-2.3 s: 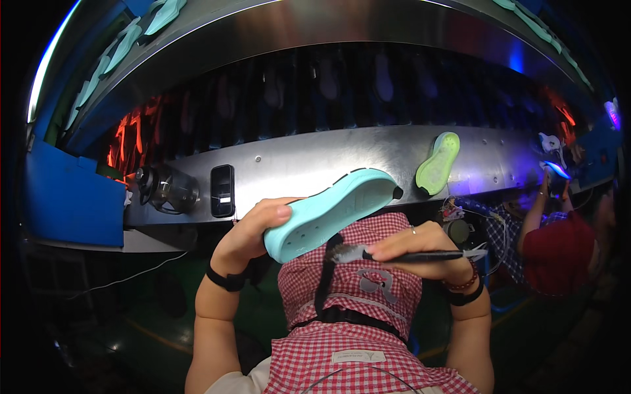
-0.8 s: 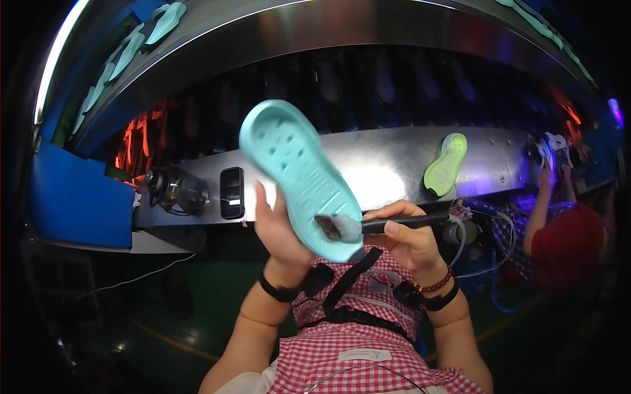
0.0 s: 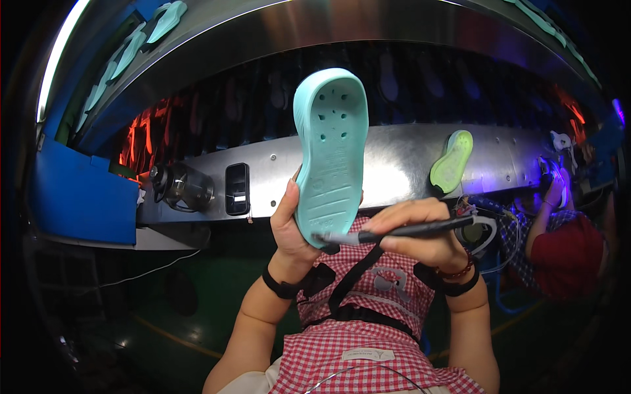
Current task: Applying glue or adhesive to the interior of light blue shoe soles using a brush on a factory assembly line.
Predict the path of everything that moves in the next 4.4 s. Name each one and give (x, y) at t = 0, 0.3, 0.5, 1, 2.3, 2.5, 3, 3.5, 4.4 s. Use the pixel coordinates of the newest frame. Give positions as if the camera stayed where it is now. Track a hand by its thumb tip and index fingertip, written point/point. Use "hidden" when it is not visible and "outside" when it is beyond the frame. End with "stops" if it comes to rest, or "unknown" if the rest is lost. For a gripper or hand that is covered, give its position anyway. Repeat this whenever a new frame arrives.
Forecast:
black-handled glue brush: (392, 232) (391, 267) (392, 262) (408, 251) (391, 207) (392, 198) (373, 233) (438, 191) (441, 198)
light blue shoe sole: (330, 160) (346, 169) (375, 213) (362, 227) (345, 190) (340, 185) (333, 184) outside outside
left hand: (285, 176)/(326, 155) (296, 171)/(342, 164) (343, 195)/(368, 200) (343, 209)/(360, 214) (317, 188)/(343, 186) (314, 186)/(339, 183) (305, 185)/(330, 179) (176, 3)/outside outside
right hand: (382, 245)/(373, 231) (386, 276)/(378, 263) (392, 269)/(377, 261) (411, 260)/(394, 253) (381, 210)/(378, 198) (382, 197)/(381, 187) (366, 235)/(359, 221) (448, 193)/(439, 183) (445, 198)/(440, 192)

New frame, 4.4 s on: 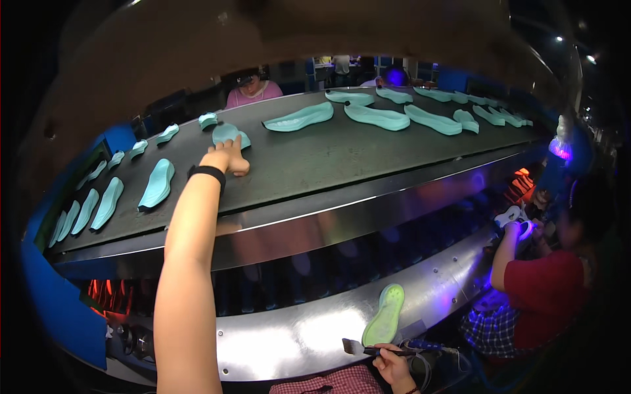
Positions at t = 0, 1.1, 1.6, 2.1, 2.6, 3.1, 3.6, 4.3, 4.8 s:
black-handled glue brush: (378, 351) (337, 365) (295, 386) outside outside outside outside outside outside
light blue shoe sole: (230, 136) (282, 377) (284, 373) (279, 386) (248, 372) (239, 373) (285, 370) (287, 393) (261, 389)
left hand: (237, 176)/(236, 136) (247, 365)/(289, 363) (251, 365)/(280, 356) (243, 368)/(283, 363) (204, 368)/(243, 353) (190, 367)/(233, 350) (253, 378)/(278, 368) (259, 389)/(283, 386) (213, 365)/(252, 375)
right hand: (382, 350)/(376, 345) (335, 365)/(332, 357) (288, 390)/(283, 381) outside outside outside outside outside outside

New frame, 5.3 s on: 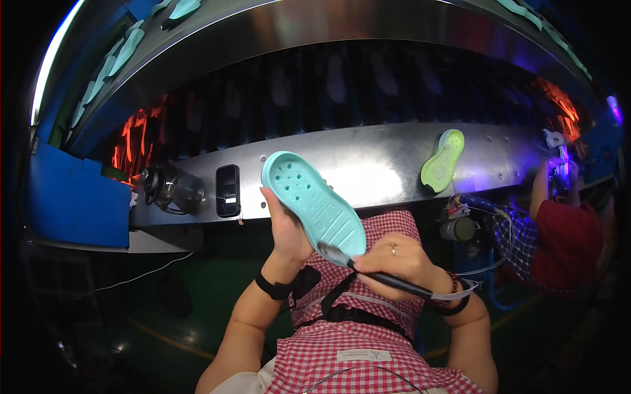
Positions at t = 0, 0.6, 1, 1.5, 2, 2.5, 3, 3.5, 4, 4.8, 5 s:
black-handled glue brush: (375, 273) (382, 257) (374, 228) (371, 254) (380, 249) (384, 263) (393, 258) (392, 242) (372, 201) (381, 188) (386, 186)
light blue shoe sole: (314, 207) (294, 198) (309, 175) (314, 166) (323, 160) (359, 202) (345, 228) (338, 216) (345, 195) (334, 194) (332, 191)
left hand: (259, 189)/(313, 173) (226, 198)/(289, 161) (264, 206)/(324, 170) (273, 191)/(296, 157) (266, 183)/(310, 155) (323, 192)/(348, 185) (326, 215)/(346, 212) (317, 210)/(337, 205) (327, 199)/(339, 189) (320, 193)/(331, 181) (317, 193)/(325, 179)
right hand: (367, 273)/(361, 265) (375, 267)/(367, 252) (384, 229)/(373, 218) (360, 266)/(352, 250) (371, 263)/(363, 249) (385, 274)/(371, 267) (396, 266)/(379, 260) (390, 252)/(374, 238) (356, 205)/(351, 206) (369, 186)/(365, 186) (381, 178)/(374, 181)

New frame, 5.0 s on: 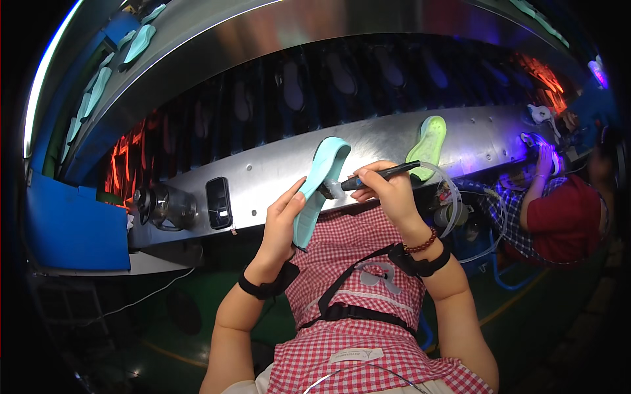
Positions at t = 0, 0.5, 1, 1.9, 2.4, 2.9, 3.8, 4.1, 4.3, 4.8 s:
black-handled glue brush: (368, 179) (361, 163) (333, 191) (365, 173) (416, 192) (419, 169) (422, 179) (413, 173) (411, 178) (430, 170)
light blue shoe sole: (318, 191) (314, 190) (312, 190) (309, 193) (250, 167) (188, 4) (165, 24) stops
left hand: (302, 194)/(309, 180) (294, 190)/(315, 182) (302, 188)/(316, 180) (278, 194)/(307, 190) (207, 176)/(246, 158) outside/(169, 15) outside outside outside outside
right hand: (362, 172)/(356, 176) (356, 159)/(351, 155) (326, 199)/(327, 178) (365, 172)/(354, 162) (436, 194)/(414, 180) (429, 172)/(417, 160) (417, 182)/(415, 172) (409, 177)/(407, 170) (408, 182)/(406, 173) (430, 171)/(430, 162)

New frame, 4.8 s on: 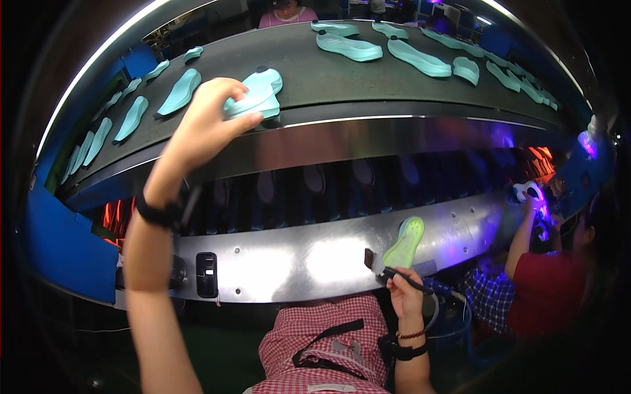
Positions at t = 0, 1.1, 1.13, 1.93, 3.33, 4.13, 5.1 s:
black-handled glue brush: (397, 276) (318, 278) (315, 279) (316, 318) (318, 349) (338, 340) (318, 360)
light blue shoe sole: (252, 97) (300, 304) (300, 302) (283, 306) (306, 297) (288, 324) (260, 309)
left hand: (249, 113)/(239, 100) (265, 288)/(302, 281) (265, 288)/(300, 279) (245, 290)/(286, 282) (269, 304)/(297, 297) (247, 315)/(279, 311) (217, 293)/(256, 278)
right hand: (397, 277)/(398, 269) (311, 282)/(310, 272) (307, 286)/(305, 275) (304, 332)/(297, 323) (316, 352)/(307, 342) (337, 354)/(327, 348) (312, 364)/(305, 358)

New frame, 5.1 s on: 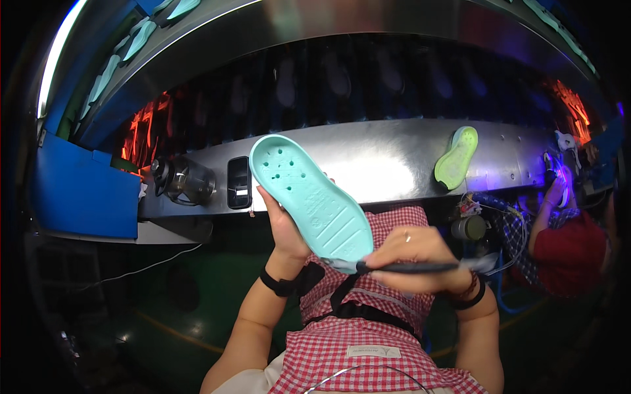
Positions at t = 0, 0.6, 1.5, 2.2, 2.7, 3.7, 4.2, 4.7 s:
black-handled glue brush: (389, 267) (399, 255) (385, 233) (397, 263) (410, 269) (392, 225) (381, 208) (430, 197)
light blue shoe sole: (312, 203) (291, 192) (321, 155) (357, 170) (368, 232) (364, 197) (345, 186) outside
left hand: (256, 188)/(306, 165) (227, 186)/(278, 152) (273, 186)/(324, 159) (300, 172)/(337, 165) (349, 216)/(365, 222) (327, 197)/(352, 193) (323, 188)/(342, 180) outside
right hand: (379, 274)/(373, 264) (393, 271)/(385, 255) (380, 241)/(374, 225) (393, 280)/(385, 266) (407, 274)/(395, 271) (385, 231)/(377, 218) (371, 207)/(372, 192) (437, 198)/(429, 188)

